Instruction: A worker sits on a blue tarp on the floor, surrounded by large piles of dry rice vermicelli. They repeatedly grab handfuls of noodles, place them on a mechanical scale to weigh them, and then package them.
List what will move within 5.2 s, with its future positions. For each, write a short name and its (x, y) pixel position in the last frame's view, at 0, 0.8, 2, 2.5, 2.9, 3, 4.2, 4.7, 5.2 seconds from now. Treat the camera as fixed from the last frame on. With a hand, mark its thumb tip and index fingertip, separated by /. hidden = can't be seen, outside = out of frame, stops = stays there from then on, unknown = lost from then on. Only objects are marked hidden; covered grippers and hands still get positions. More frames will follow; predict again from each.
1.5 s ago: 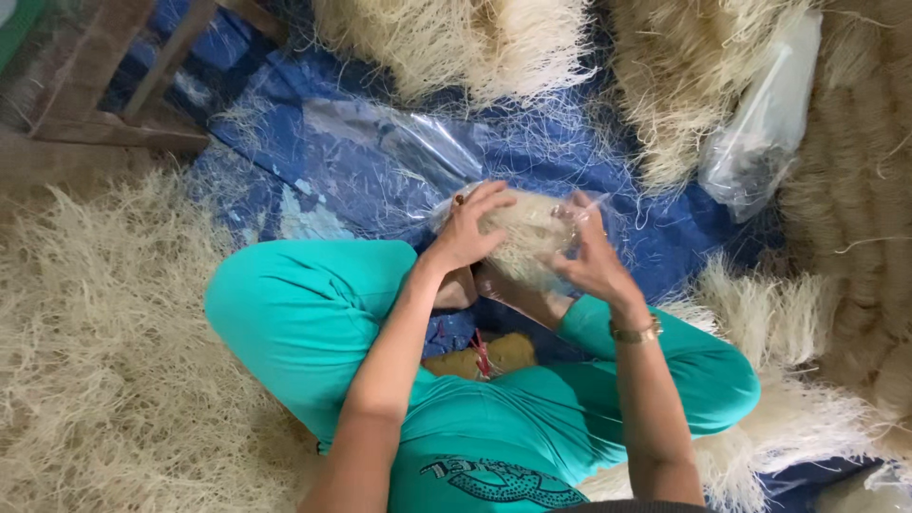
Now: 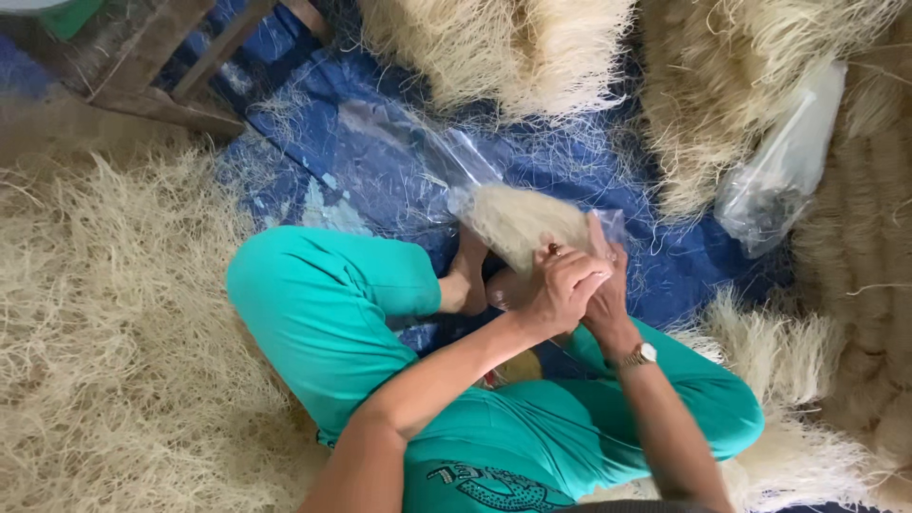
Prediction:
clear plastic bag of rice vermicelli: (536, 231) (539, 261) (551, 242) (548, 236) (547, 239) (545, 241) (543, 231) (537, 242) (515, 239)
left hand: (606, 270)/(610, 272) (619, 330)/(610, 345) (536, 254)/(529, 246) (536, 250)/(529, 257) (524, 245)/(520, 254) (525, 244)/(520, 253) (581, 280)/(556, 222) (609, 291)/(608, 299) (495, 310)/(490, 309)
right hand: (562, 266)/(565, 248) (548, 301)/(544, 300) (551, 248)/(555, 227) (558, 248)/(558, 248) (554, 262)/(544, 248) (555, 263)/(544, 251) (545, 247)/(566, 229) (535, 238)/(535, 219) (487, 293)/(477, 268)

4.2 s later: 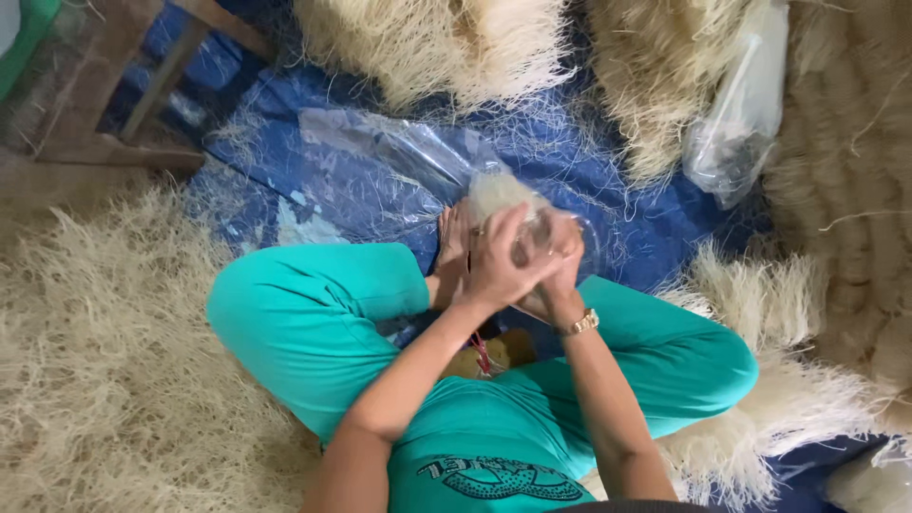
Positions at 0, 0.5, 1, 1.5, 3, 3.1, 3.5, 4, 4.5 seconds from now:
clear plastic bag of rice vermicelli: (516, 217) (512, 228) (493, 229) (499, 218) (516, 244) (516, 242) (511, 244) (521, 247) (520, 242)
left hand: (557, 259)/(525, 205) (589, 265)/(589, 273) (480, 301)/(476, 301) (541, 265)/(550, 248) (500, 185)/(496, 198) (503, 187)/(500, 199) (489, 190)/(486, 190) (497, 230)/(477, 192) (506, 201)/(478, 172)
right hand: (522, 231)/(540, 211) (511, 224)/(508, 206) (475, 286)/(461, 263) (482, 290)/(484, 270) (527, 294)/(524, 272) (527, 288)/(519, 269) (534, 294)/(530, 264) (548, 275)/(562, 241) (545, 267)/(564, 221)

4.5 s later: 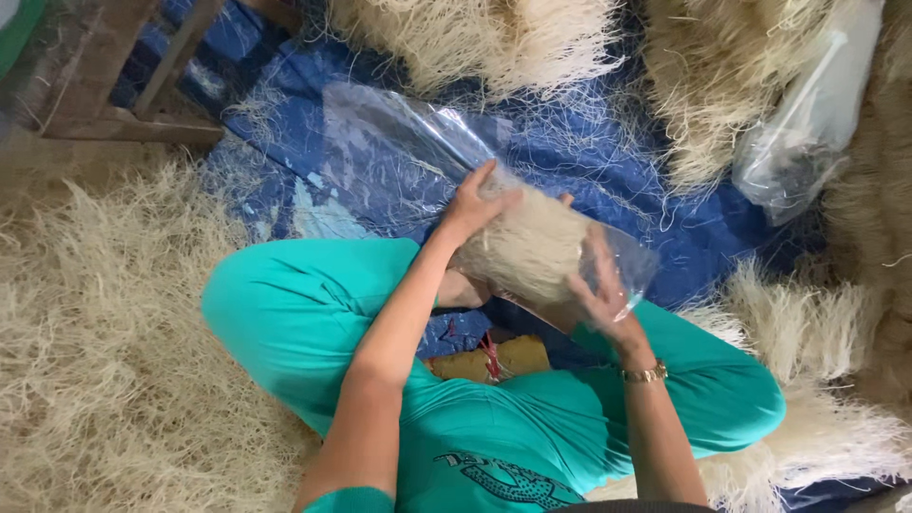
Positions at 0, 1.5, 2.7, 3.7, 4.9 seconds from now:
clear plastic bag of rice vermicelli: (542, 249) (560, 203) (527, 230) (535, 196) (536, 204)
left hand: (530, 205)/(504, 169) (566, 322)/(552, 311) (547, 304)/(558, 292) (563, 271)/(576, 254) (527, 212)/(516, 194)
right hand: (565, 280)/(592, 231) (545, 294)/(531, 271) (529, 279)/(531, 244) (533, 276)/(533, 245) (578, 252)/(569, 210)

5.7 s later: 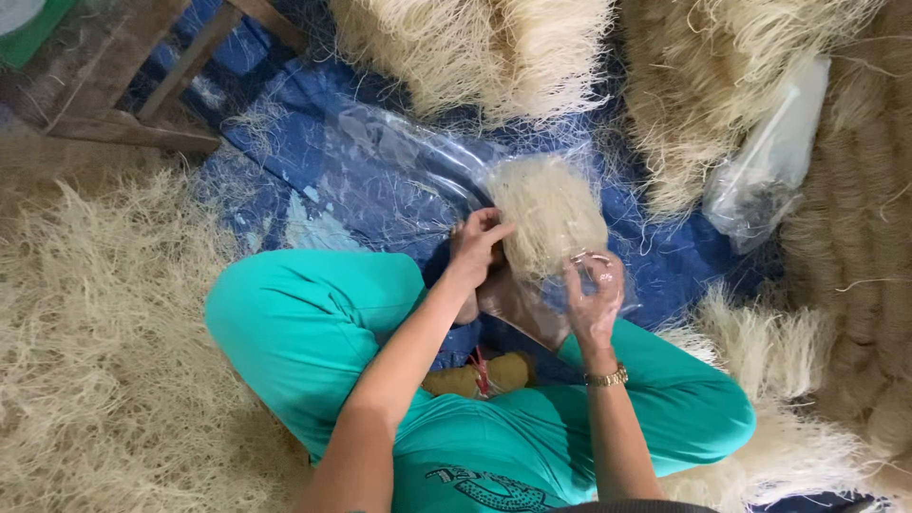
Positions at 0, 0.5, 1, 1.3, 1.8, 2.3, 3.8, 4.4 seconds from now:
clear plastic bag of rice vermicelli: (549, 221) (505, 230) (512, 234) (512, 236) (516, 239) (555, 235) (516, 270) (507, 248)
left hand: (517, 225)/(494, 211) (493, 241)/(463, 212) (509, 230)/(473, 213) (521, 249)/(471, 211) (452, 266)/(452, 257) (476, 215)/(483, 196) (523, 221)/(520, 231) (541, 283)/(481, 206)
right hand: (564, 265)/(573, 259) (511, 303)/(494, 275) (501, 276)/(506, 257) (520, 288)/(514, 268) (566, 284)/(564, 285) (640, 259)/(641, 231) (570, 229)/(519, 238) (516, 256)/(507, 226)

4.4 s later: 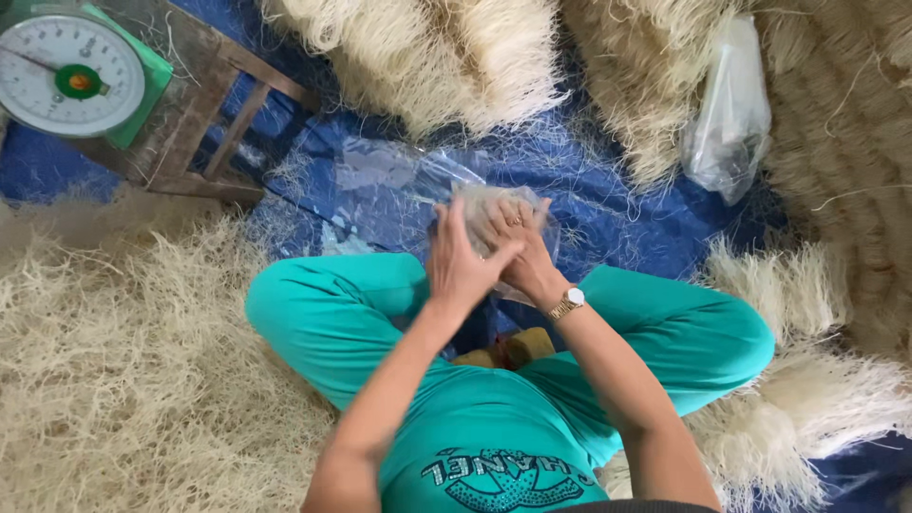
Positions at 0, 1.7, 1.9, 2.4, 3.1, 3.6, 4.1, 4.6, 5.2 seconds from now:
clear plastic bag of rice vermicelli: (496, 231) (504, 236) (503, 244) (502, 233) (514, 221) (508, 202) (513, 216) (515, 210) (521, 217)
left hand: (520, 245)/(460, 192) (501, 191)/(496, 192) (503, 201)/(500, 206) (525, 200)/(503, 197) (454, 212)/(455, 183) (506, 208)/(509, 191) (476, 192)/(488, 204) (489, 192)/(501, 195) (482, 180)/(494, 191)
right hand: (512, 244)/(499, 219) (474, 255)/(476, 229) (470, 240)/(484, 210) (513, 240)/(517, 220) (573, 217)/(570, 190) (542, 192)/(530, 177) (537, 189)/(530, 185) (558, 171)/(538, 183) (580, 174)/(558, 187)

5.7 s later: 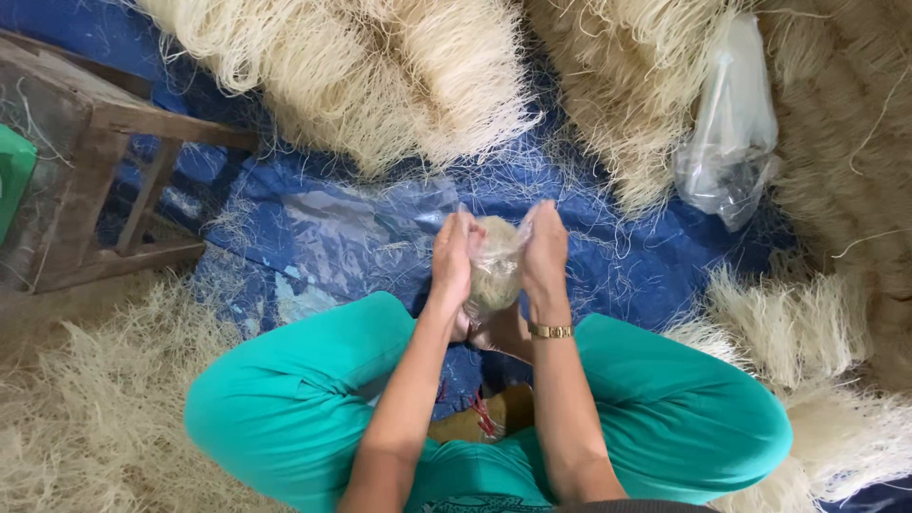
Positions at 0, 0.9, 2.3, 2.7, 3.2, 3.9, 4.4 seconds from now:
clear plastic bag of rice vermicelli: (494, 265) (500, 277) (501, 289) (501, 295) (500, 299) (498, 298) (493, 294)
left hand: (458, 213)/(473, 225) (500, 236)/(502, 243) (503, 242)/(513, 254) (505, 245)/(505, 252) (529, 289)/(520, 259) (526, 256)/(503, 284) (514, 262)/(515, 245)
right hand: (550, 204)/(529, 223) (551, 205)/(535, 216) (546, 216)/(530, 234) (500, 234)/(512, 250) (516, 212)/(527, 240) (525, 257)/(520, 259) (496, 275)/(497, 279)

